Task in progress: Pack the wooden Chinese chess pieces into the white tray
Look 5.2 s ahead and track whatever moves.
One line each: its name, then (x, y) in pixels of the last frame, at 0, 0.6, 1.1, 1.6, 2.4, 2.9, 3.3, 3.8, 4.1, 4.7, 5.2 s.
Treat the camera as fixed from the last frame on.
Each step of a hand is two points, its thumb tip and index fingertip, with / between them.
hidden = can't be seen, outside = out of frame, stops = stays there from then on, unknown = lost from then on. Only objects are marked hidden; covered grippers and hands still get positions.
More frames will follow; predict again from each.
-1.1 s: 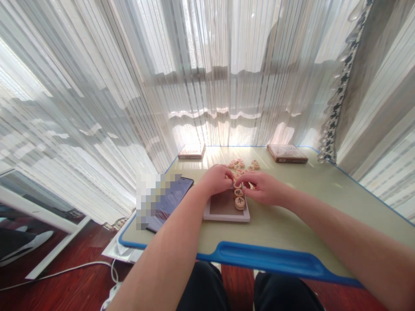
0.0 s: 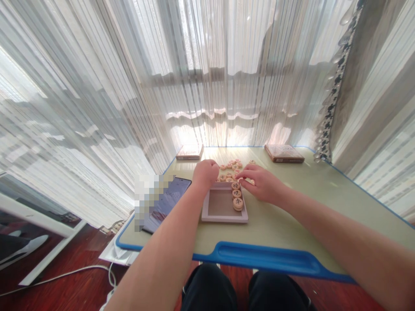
round wooden chess piece: hidden hidden hidden hidden hidden (239, 166) (239, 168) (240, 170) (241, 170) (244, 170) (233, 204)
left hand: (215, 168)/(220, 171) (217, 177)/(222, 174) (217, 176)/(222, 174) (226, 176)/(225, 175) (229, 162)/(228, 161) (241, 172)/(238, 165) (241, 174)/(239, 166) (242, 175)/(241, 168) (243, 176)/(242, 168) (240, 172)/(237, 168) (229, 168)/(226, 172)
right hand: (241, 181)/(235, 181) (240, 216)/(227, 173) (245, 225)/(227, 177) (245, 223)/(228, 177) (238, 183)/(234, 172) (243, 173)/(239, 170) (245, 171)/(241, 169) (243, 175)/(241, 169) (242, 175)/(242, 169) (245, 172)/(245, 168) (237, 208)/(237, 203)

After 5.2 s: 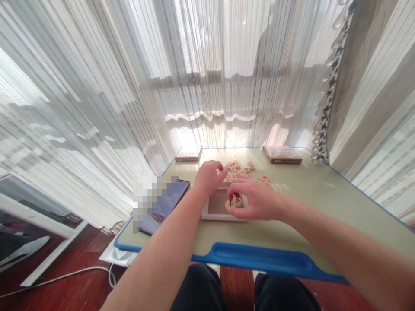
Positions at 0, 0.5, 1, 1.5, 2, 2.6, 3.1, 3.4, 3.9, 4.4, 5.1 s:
round wooden chess piece: (229, 205) (227, 211) (223, 205) (224, 210) (226, 212) (233, 212) (235, 212) (237, 212) (242, 213) (246, 213) (246, 213)
left hand: (226, 169)/(223, 172) (227, 171)/(224, 174) (227, 172)/(225, 176) (228, 172)/(227, 176) (227, 170)/(225, 175) (224, 167)/(223, 172) (225, 167)/(223, 172) (225, 167)/(223, 173) (225, 168)/(223, 173) (225, 168)/(223, 173) (220, 162)/(222, 169)
right hand: (233, 208)/(233, 203) (230, 218)/(232, 211) (225, 207)/(228, 204) (227, 207)/(222, 211) (229, 210)/(222, 216) (236, 205)/(229, 217) (238, 207)/(233, 218) (233, 210)/(231, 217) (231, 210)/(241, 219) (239, 197)/(236, 198) (250, 170)/(246, 167)

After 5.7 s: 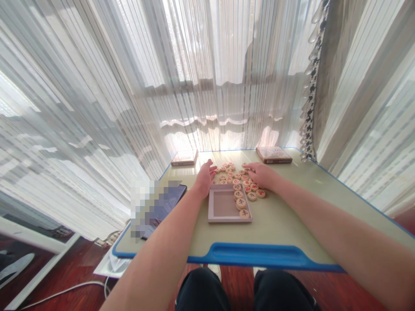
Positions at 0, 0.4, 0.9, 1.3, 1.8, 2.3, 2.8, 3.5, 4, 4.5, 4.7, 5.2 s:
white tray: (229, 203) (229, 203) (229, 203) (228, 207) (219, 202) (216, 201) (218, 200) (220, 201) (226, 204) stops
round wooden chess piece: hidden (250, 171) (240, 172) (239, 175) (230, 185) (232, 203) (233, 202) (241, 211) stops
left hand: (209, 160)/(214, 163) (210, 159)/(221, 166) (219, 169)/(222, 180) (225, 187)/(229, 187) (216, 182)/(222, 183) (216, 181)/(216, 184) (217, 180)/(216, 183) (218, 181)/(216, 183) (219, 175)/(222, 180) (220, 169)/(224, 176) (218, 169)/(219, 176) (212, 165)/(217, 178)
right hand: (249, 172)/(242, 168) (249, 173)/(248, 173) (239, 174)/(235, 169) (240, 177)/(234, 172) (232, 189)/(231, 185) (230, 211)/(231, 207) (235, 205)/(232, 208) (237, 194)/(230, 201) (240, 176)/(238, 177) (234, 182)/(230, 184) (233, 183)/(232, 187) (233, 184)/(233, 188)

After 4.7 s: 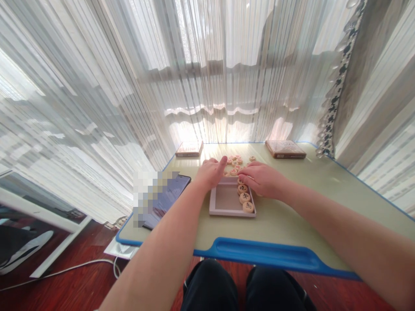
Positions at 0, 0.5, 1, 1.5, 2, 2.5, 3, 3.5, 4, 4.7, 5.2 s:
round wooden chess piece: hidden hidden hidden (219, 167) (228, 162) (235, 185) stops
left hand: (224, 161)/(225, 168) (218, 156)/(223, 171) (224, 162)/(222, 174) (220, 164)/(221, 166) (229, 167)/(229, 161) (235, 190)/(231, 185) (231, 187)/(232, 185) (230, 186)/(235, 185) (231, 186)/(236, 185) (221, 170)/(223, 173) (222, 167)/(226, 167)
right hand: (240, 177)/(239, 180) (240, 178)/(240, 181) (250, 161)/(253, 172) (272, 147)/(255, 162) (270, 145)/(256, 161) (260, 151)/(253, 166) (259, 152)/(254, 168) (257, 154)/(253, 169) (255, 154)/(252, 167) (252, 165)/(249, 161) (260, 164)/(257, 163)

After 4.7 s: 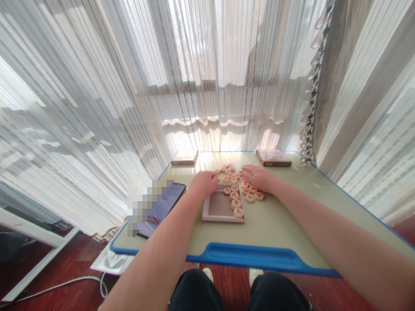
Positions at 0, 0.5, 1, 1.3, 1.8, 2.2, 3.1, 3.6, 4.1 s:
round wooden chess piece: hidden (252, 172) (236, 171) (229, 172) (230, 173) (230, 174) (226, 186) stops
left hand: (215, 177)/(217, 180) (216, 174)/(220, 174) (223, 176)/(225, 174) (225, 176)/(230, 177) (230, 175)/(230, 178) (231, 176)/(231, 178) (218, 175)/(219, 179) (218, 176)/(219, 179) (219, 180)/(223, 180)
right hand: (244, 172)/(241, 169) (251, 171)/(249, 171) (237, 175)/(234, 167) (231, 179)/(228, 173) (232, 178)/(230, 171) (233, 179)/(230, 173) (228, 188)/(229, 187) stops

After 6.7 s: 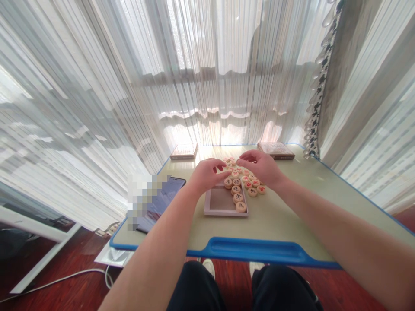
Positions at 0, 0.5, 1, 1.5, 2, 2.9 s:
round wooden chess piece: (240, 161) (232, 167) (226, 174) (225, 192) (227, 192) (223, 192)
left hand: (231, 174)/(226, 169) (235, 174)/(232, 167) (229, 178)/(226, 177) (225, 196)/(219, 197) (228, 195)/(219, 197) (222, 194)/(224, 190)
right hand: (238, 162)/(240, 160) (232, 166)/(236, 166) (238, 159)/(239, 167) (248, 152)/(246, 163) (249, 152)/(247, 163) (247, 155)/(246, 167)

